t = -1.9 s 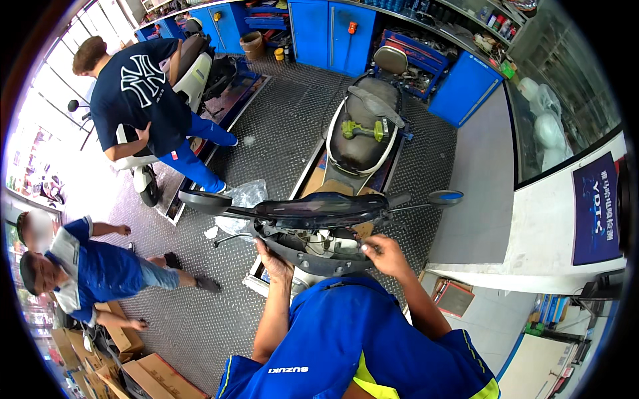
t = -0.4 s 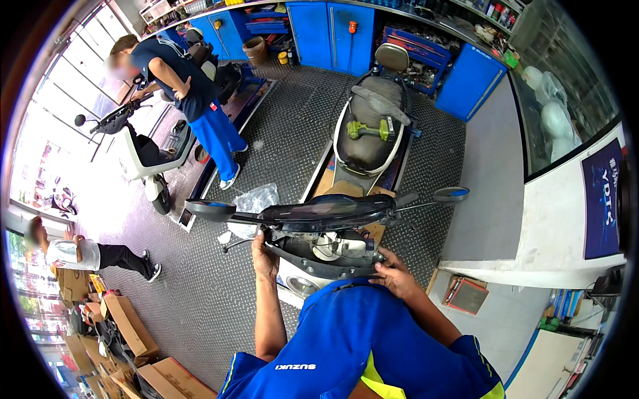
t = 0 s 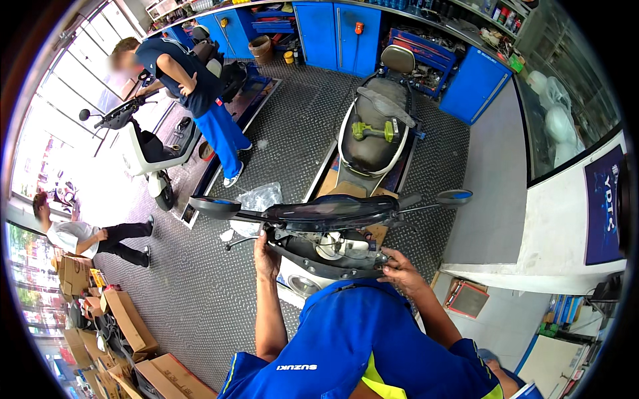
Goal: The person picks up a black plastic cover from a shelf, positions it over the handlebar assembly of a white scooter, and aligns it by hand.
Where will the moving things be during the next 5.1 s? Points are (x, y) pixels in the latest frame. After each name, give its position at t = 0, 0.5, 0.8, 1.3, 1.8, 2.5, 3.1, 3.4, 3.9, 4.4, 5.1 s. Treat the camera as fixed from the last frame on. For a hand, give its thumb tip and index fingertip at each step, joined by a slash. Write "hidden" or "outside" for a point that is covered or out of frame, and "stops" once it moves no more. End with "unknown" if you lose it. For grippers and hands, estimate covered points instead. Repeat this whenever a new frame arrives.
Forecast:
black plastic handlebar cover: (326, 269) (324, 268) (325, 262) (326, 264) (328, 262) (323, 271) (328, 260) (330, 250) (329, 245) (330, 240) (334, 243)
left hand: (261, 233)/(271, 221) (263, 232)/(272, 220) (264, 232)/(272, 221) (262, 230)/(271, 220) (261, 229)/(271, 219) (269, 237)/(268, 223) (267, 230)/(271, 218) (268, 230)/(272, 218) (272, 230)/(275, 218) (278, 236)/(285, 223) (280, 238)/(292, 222)
right hand: (383, 268)/(382, 250) (385, 266)/(382, 251) (391, 251)/(384, 245) (392, 253)/(387, 246) (391, 252)/(387, 244) (383, 270)/(384, 254) (392, 248)/(389, 242) (396, 231)/(388, 230) (388, 226)/(385, 230) (389, 221)/(375, 216) (392, 222)/(376, 212)

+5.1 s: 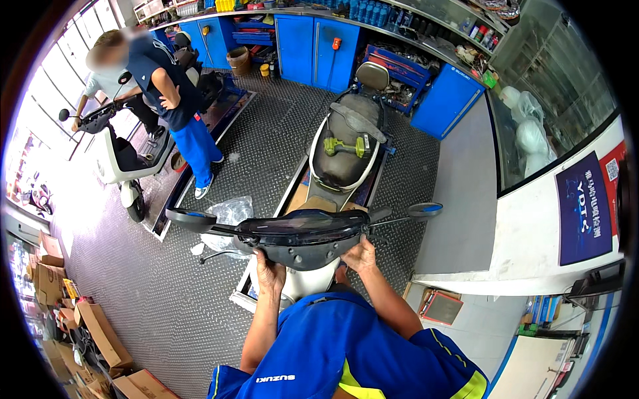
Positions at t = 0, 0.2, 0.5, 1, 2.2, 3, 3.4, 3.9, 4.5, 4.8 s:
left hand: (254, 251)/(265, 236) (255, 249)/(267, 235) (255, 244)/(266, 232) (250, 228)/(262, 221) (257, 230)/(269, 220) (261, 233)/(272, 224) (261, 232)/(271, 223) (257, 234)/(268, 223) (254, 238)/(262, 226) (254, 238)/(263, 227)
right hand: (364, 236)/(348, 226) (364, 234)/(348, 223) (363, 236)/(346, 225) (357, 243)/(340, 236) (353, 242)/(343, 234) (353, 238)/(345, 230) (350, 237)/(339, 229) (371, 244)/(353, 233) (361, 244)/(353, 238) (346, 250)/(343, 242)

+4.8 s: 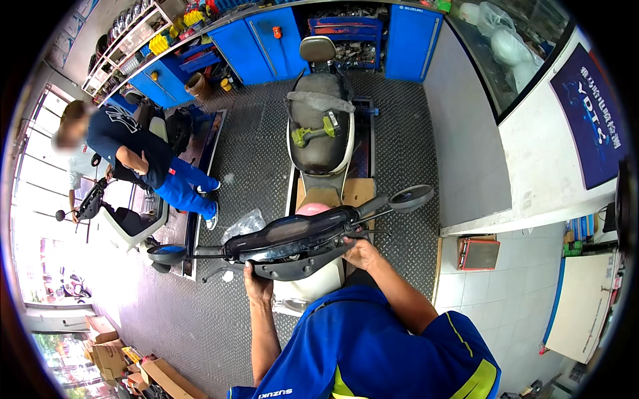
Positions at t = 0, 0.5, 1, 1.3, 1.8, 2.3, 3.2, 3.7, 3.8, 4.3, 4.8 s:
black plastic handlebar cover: (300, 268) (297, 272) (299, 277) (300, 279) (301, 280) (301, 281) (292, 273) (290, 268) (291, 265) (300, 261) (300, 259)
left hand: (246, 263)/(255, 247) (245, 263)/(253, 248) (244, 266)/(253, 250) (245, 267)/(255, 255) (249, 268)/(259, 255) (251, 268)/(264, 259) (257, 261)/(266, 248) (253, 258)/(261, 246) stops
right hand: (344, 240)/(339, 233) (342, 239)/(334, 234) (337, 247)/(329, 246) (328, 256)/(323, 256) (293, 268)/(297, 267) (291, 274)/(287, 267) (288, 276)/(280, 262) (296, 276)/(289, 260) (310, 271)/(307, 259) (359, 239)/(350, 239) (355, 229)/(346, 225)

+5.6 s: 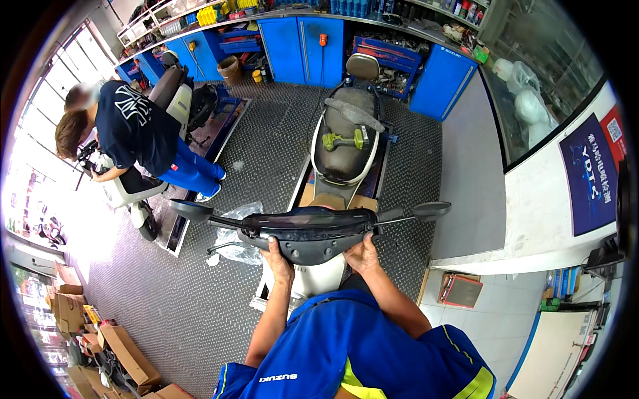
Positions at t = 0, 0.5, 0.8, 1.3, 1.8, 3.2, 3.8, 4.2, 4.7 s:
left hand: (270, 239)/(266, 231) (261, 235)/(259, 225) (244, 237)/(253, 223) (240, 227)/(250, 224) (242, 229)/(251, 227) (247, 247)/(254, 240) (249, 249)/(256, 243) (250, 245)/(257, 238) (254, 245)/(258, 239)
right hand: (370, 234)/(351, 221) (364, 229)/(342, 217) (364, 228)/(343, 218) (359, 227)/(342, 221) (360, 228)/(342, 222) (366, 214)/(342, 211) stops

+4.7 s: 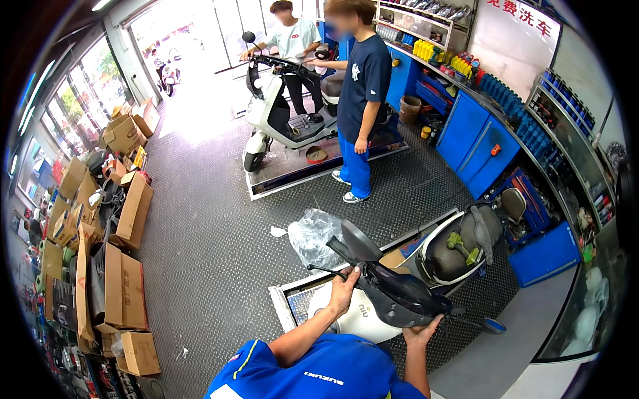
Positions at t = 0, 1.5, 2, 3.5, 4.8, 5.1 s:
right hand: (445, 315)/(429, 299) (428, 317)/(416, 308) (427, 316)/(417, 309) (437, 318)/(424, 308) (431, 317)/(413, 308) (429, 318)/(409, 312)

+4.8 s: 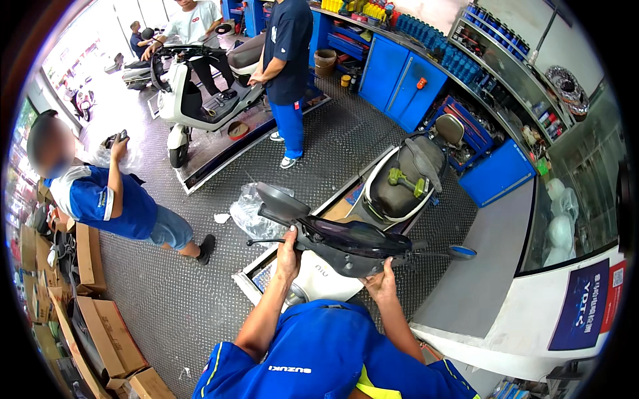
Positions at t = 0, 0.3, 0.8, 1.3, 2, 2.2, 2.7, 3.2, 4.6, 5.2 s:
left hand: (292, 227)/(303, 226) (293, 226)/(304, 225) (293, 227)/(304, 230) (296, 242)/(298, 208) (299, 238)/(301, 212) (300, 238)/(301, 212) (300, 235)/(301, 212) (299, 230)/(304, 209) (298, 228)/(299, 216) (300, 227)/(300, 213)
right hand: (392, 257)/(371, 253) (390, 259)/(368, 258) (386, 257)/(367, 257) (386, 257)/(367, 256) (387, 258)/(367, 257) (386, 258)/(367, 258) (388, 259)/(366, 260) (388, 262)/(366, 261) (336, 276)/(349, 268) (303, 245)/(318, 214)

